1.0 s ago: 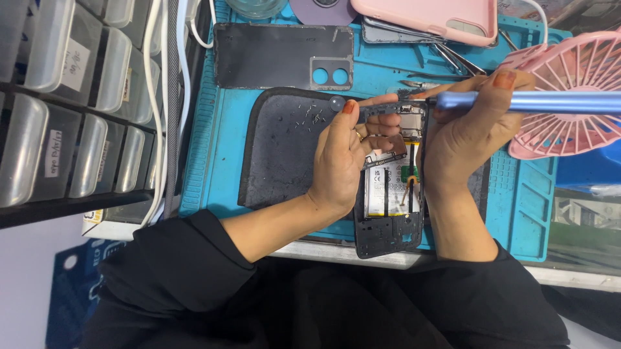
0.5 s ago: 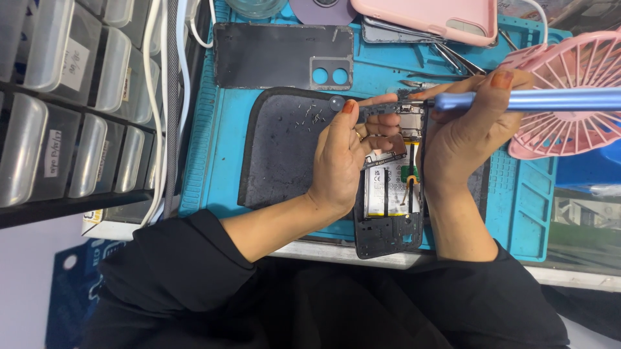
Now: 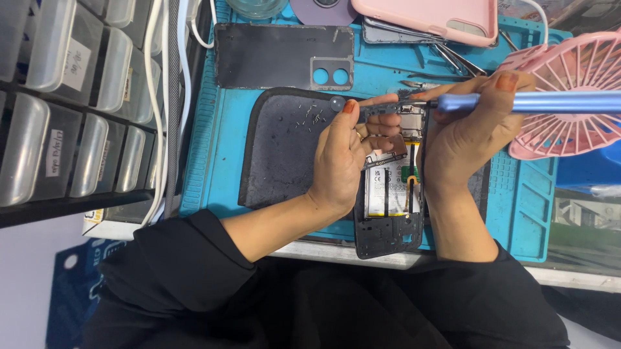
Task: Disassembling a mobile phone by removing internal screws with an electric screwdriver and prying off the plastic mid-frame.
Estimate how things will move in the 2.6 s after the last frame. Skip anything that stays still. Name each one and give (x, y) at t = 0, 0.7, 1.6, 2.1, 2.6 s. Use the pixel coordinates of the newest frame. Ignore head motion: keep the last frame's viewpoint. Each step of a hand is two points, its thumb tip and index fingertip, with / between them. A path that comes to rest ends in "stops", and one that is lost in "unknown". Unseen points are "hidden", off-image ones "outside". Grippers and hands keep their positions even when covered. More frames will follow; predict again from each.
blue electric screwdriver: (534, 102) (531, 100) (477, 148) (406, 175) (405, 172)
black plastic phone mid-frame: (390, 178) (390, 178) (369, 137) stops
left hand: (352, 104)/(393, 99) (350, 104)/(393, 99) (320, 64)/(360, 45) (323, 77)/(361, 59) (322, 77)/(361, 61)
right hand: (507, 79)/(483, 93) (499, 77)/(480, 90) (429, 99)/(455, 88) (367, 133)/(402, 131) (369, 128)/(404, 131)

